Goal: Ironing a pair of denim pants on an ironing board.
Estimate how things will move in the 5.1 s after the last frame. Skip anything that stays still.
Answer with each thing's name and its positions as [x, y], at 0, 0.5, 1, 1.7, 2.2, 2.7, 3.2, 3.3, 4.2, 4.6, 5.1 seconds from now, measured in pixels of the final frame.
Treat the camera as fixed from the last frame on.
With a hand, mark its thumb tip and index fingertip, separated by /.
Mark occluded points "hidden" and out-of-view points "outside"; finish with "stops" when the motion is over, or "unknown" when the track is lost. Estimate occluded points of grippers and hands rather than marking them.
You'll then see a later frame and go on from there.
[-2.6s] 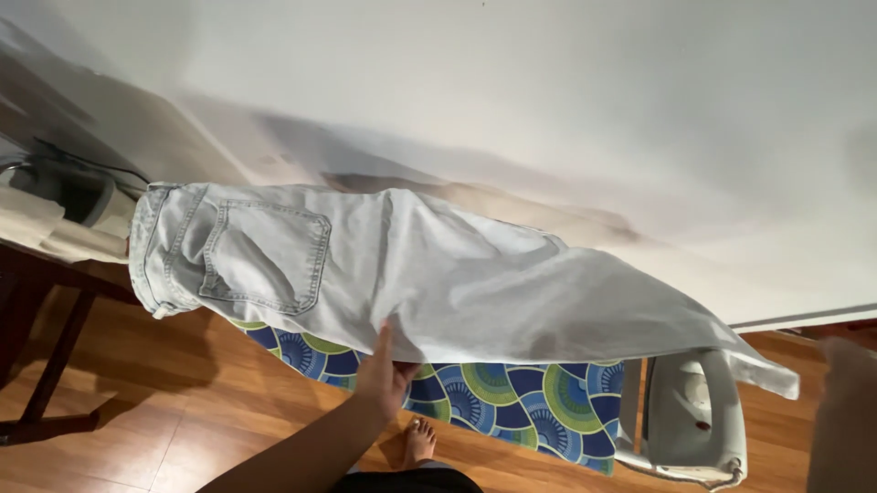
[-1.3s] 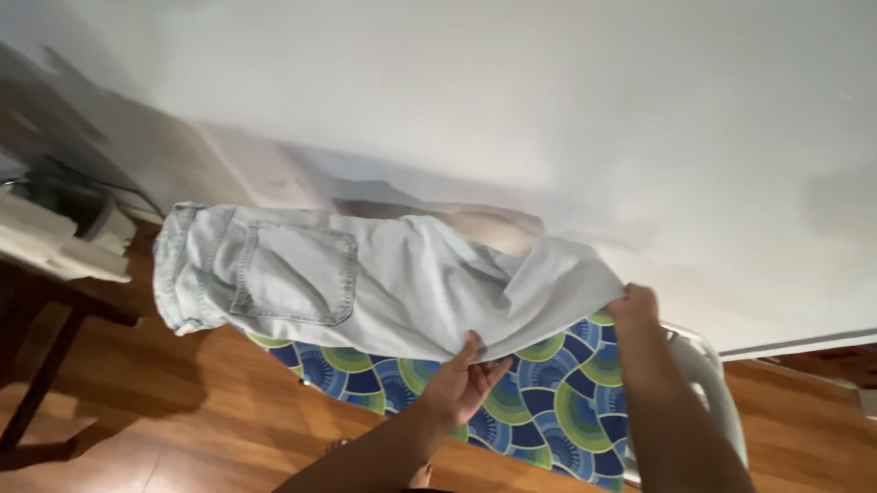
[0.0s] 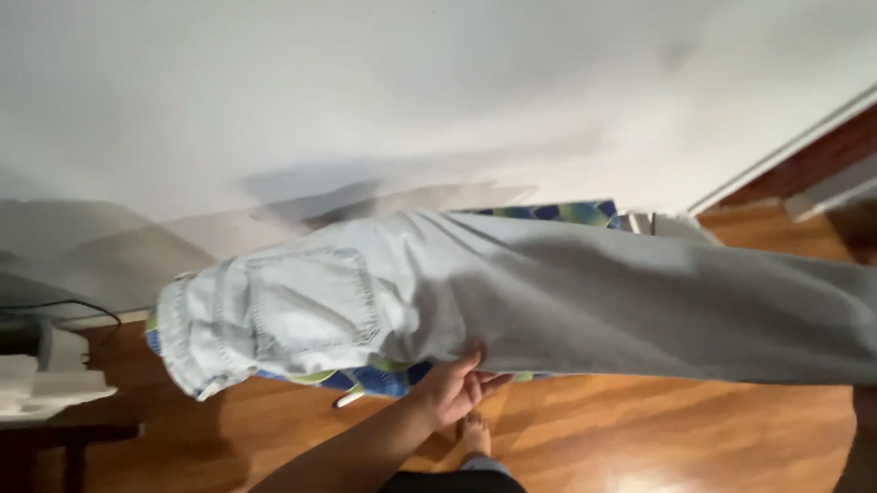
light blue denim pants: [459, 294] [428, 302] [405, 314] [401, 319] [410, 321] [415, 319] [411, 322] [416, 322] [386, 316] [400, 306] [406, 307]
left hand: [475, 342]/[493, 347] [455, 381]/[465, 379] [189, 361]/[219, 395] [111, 227]/[80, 213] [126, 269]/[134, 260] [162, 319]/[163, 323] [164, 303]/[162, 299] [164, 302]/[162, 297] [157, 295]/[167, 296] [254, 313]/[271, 316] [463, 420]/[465, 437]

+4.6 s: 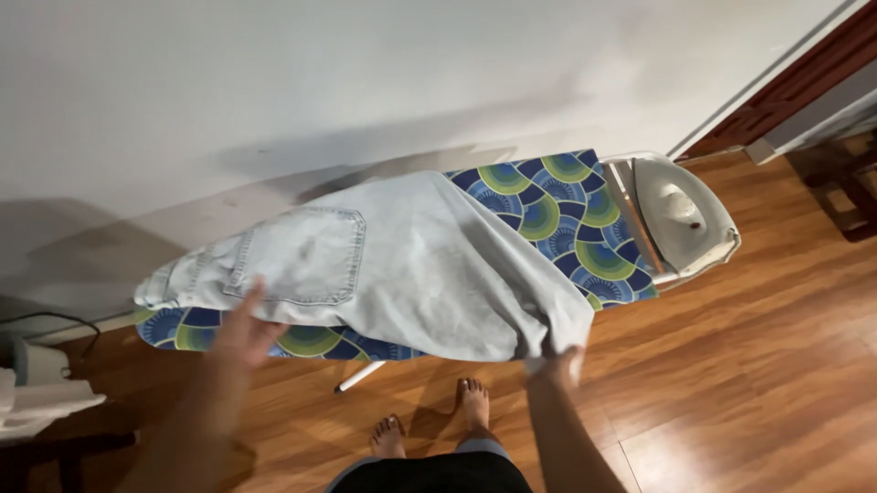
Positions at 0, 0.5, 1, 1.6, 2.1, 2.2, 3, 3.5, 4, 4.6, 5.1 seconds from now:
light blue denim pants: [397, 267] [404, 264] [398, 265] [406, 270] [409, 275] [407, 280] [383, 271] [380, 276] [390, 268] [390, 263] [399, 262]
white clothes iron: [682, 215] [682, 215] [682, 215] [682, 215] [682, 215] [682, 215] [682, 215] [682, 215] [682, 215] [631, 197] [640, 164]
left hand: [257, 282]/[273, 286] [476, 354]/[479, 373] [459, 334]/[464, 339] [482, 341]/[471, 338] [454, 351]/[450, 355] [439, 353]/[446, 355] [264, 297]/[271, 301] [250, 316]/[256, 325] [330, 313]/[330, 329] [310, 293]/[291, 289] [319, 296]/[314, 310]
right hand: [585, 344]/[553, 327] [597, 300]/[614, 300] [584, 298]/[582, 309] [610, 273]/[609, 274] [603, 270]/[612, 271] [601, 274]/[605, 262] [446, 190]/[455, 194] [497, 243]/[518, 241] [560, 261]/[573, 249] [623, 181]/[677, 161] [647, 162]/[666, 155]

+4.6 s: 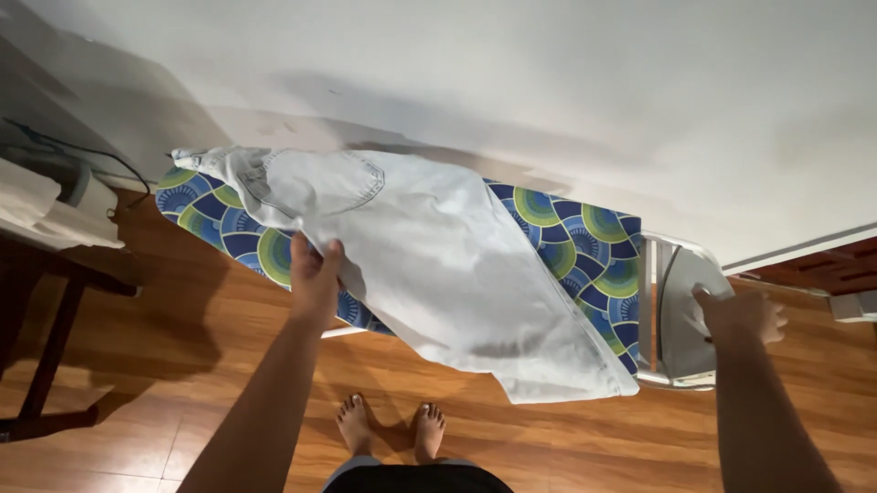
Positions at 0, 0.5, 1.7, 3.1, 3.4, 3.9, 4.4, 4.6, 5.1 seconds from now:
light blue denim pants: [425, 253] [433, 256] [408, 250] [417, 237] [412, 236] [412, 239] [417, 239] [415, 247] [419, 248]
white clothes iron: [696, 315] [730, 293] [490, 287] [449, 294] [432, 294] [422, 307] [485, 302] [504, 274] [501, 268]
left hand: [339, 245]/[325, 232] [346, 251]/[335, 259] [349, 249]/[343, 263] [307, 219]/[312, 216] [306, 221]/[311, 212] [306, 221]/[311, 214] stops
right hand: [692, 290]/[760, 298] [732, 288]/[756, 290] [481, 272]/[516, 264] [438, 303]/[459, 276] [422, 302]/[442, 281] [422, 319]/[441, 295] [471, 299]/[491, 273] [491, 246]/[528, 246] [495, 241]/[530, 243]

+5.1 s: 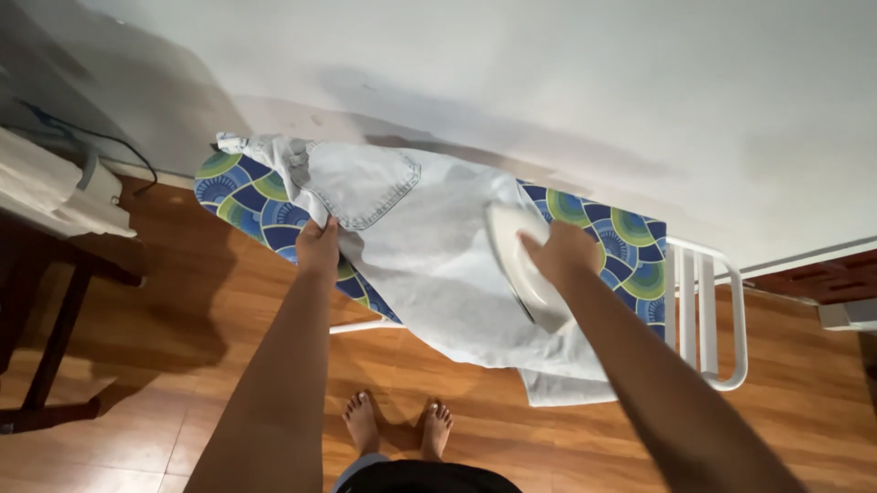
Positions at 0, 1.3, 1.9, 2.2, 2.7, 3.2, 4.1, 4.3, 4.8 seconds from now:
light blue denim pants: [438, 246] [428, 237] [435, 228] [432, 228] [432, 238] [436, 251] [441, 257] [449, 261] [447, 252]
white clothes iron: [529, 266] [499, 283] [478, 286] [470, 285] [503, 288] [552, 319] [561, 328] [591, 314] [711, 331]
left hand: [334, 219]/[337, 215] [328, 227]/[332, 219] [330, 226]/[334, 218] [328, 224]/[333, 219] [331, 224]/[334, 217] [330, 226]/[334, 219] [335, 228]/[337, 221] [338, 228]/[340, 222] [352, 207]/[346, 200]
right hand: [519, 240]/[552, 243] [482, 274]/[507, 252] [460, 278]/[489, 260] [456, 269]/[485, 258] [490, 292]/[505, 266] [536, 318]/[550, 307] [555, 296]/[583, 291] [580, 288]/[608, 287] [717, 292]/[742, 333]

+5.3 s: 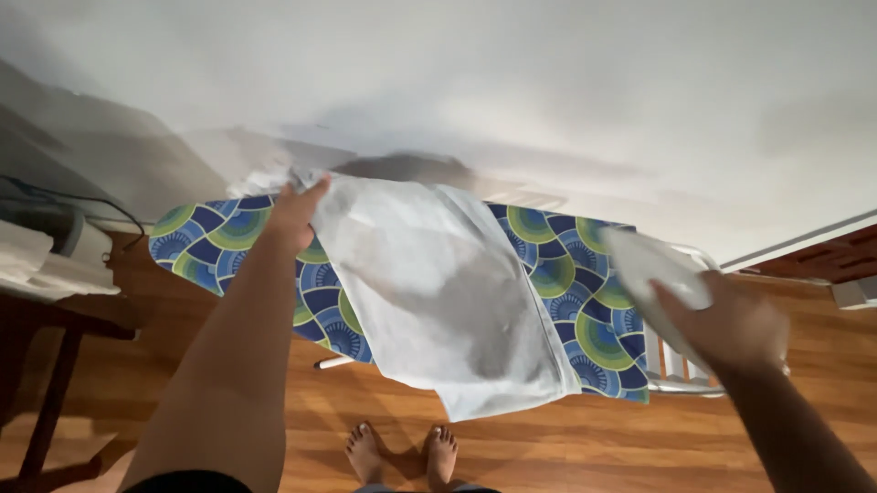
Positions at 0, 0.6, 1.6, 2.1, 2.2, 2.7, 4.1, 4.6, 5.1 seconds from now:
light blue denim pants: [425, 281] [410, 275] [419, 276] [424, 278] [411, 272] [425, 288] [427, 225] [393, 279] [385, 267]
white clothes iron: [665, 299] [443, 338] [444, 379] [439, 371] [447, 339] [694, 333] [675, 299] stops
left hand: [325, 179]/[311, 183] [345, 263]/[332, 257] [344, 263]/[328, 258] [344, 263]/[328, 258] [342, 264]/[326, 260] [349, 268]/[337, 283] [337, 74]/[342, 67] [293, 249]/[312, 258] [299, 295]/[305, 323]
right hand: [652, 288]/[687, 285] [453, 344]/[466, 316] [445, 377]/[481, 361] [439, 365]/[468, 342] [448, 327]/[474, 312] [689, 296]/[716, 331] [545, 148]/[531, 167] [517, 304]/[515, 313] [479, 266]/[505, 285]

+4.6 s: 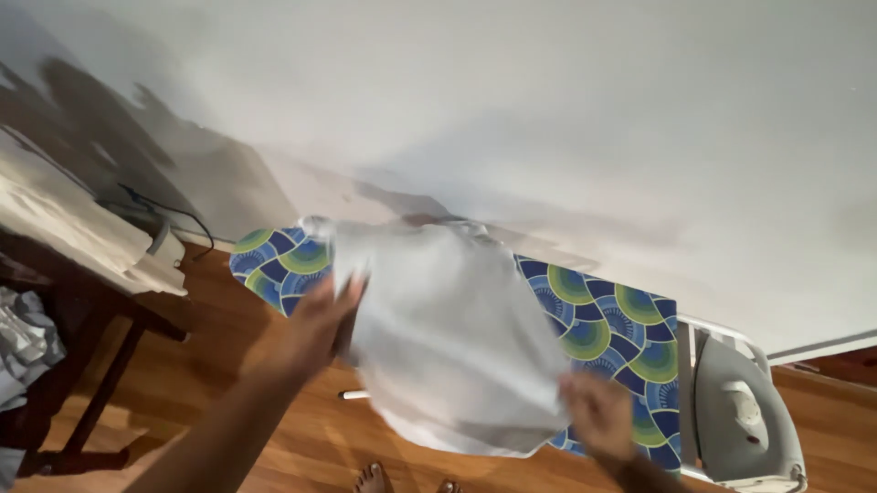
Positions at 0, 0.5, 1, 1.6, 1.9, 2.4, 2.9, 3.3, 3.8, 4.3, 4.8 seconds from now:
light blue denim pants: [445, 329] [433, 313] [432, 324] [424, 321] [429, 321] [419, 326] [416, 322] [431, 318] [429, 325] [416, 328] [419, 328]
white clothes iron: [743, 414] [743, 414] [743, 414] [730, 405] [786, 409] [472, 363] [476, 344] outside [714, 368] [409, 314] [423, 333]
left hand: [360, 285]/[373, 295] [349, 324]/[348, 352] [329, 260]/[321, 260] [325, 251]/[318, 261] [331, 252]/[329, 261] [337, 255]/[332, 268] [338, 255]/[334, 265] [339, 254]/[332, 262] [340, 255]/[332, 266] [345, 256]/[343, 268] [344, 255]/[340, 266]
right hand: [564, 378]/[561, 387] [527, 329]/[549, 354] [519, 290]/[529, 302] [747, 378]/[805, 403] [807, 390]/[843, 400] [511, 358]/[533, 347] [515, 331]/[544, 330] [667, 476]/[693, 480] [718, 369]/[757, 341] [463, 273]/[495, 294] [473, 314]/[507, 308]

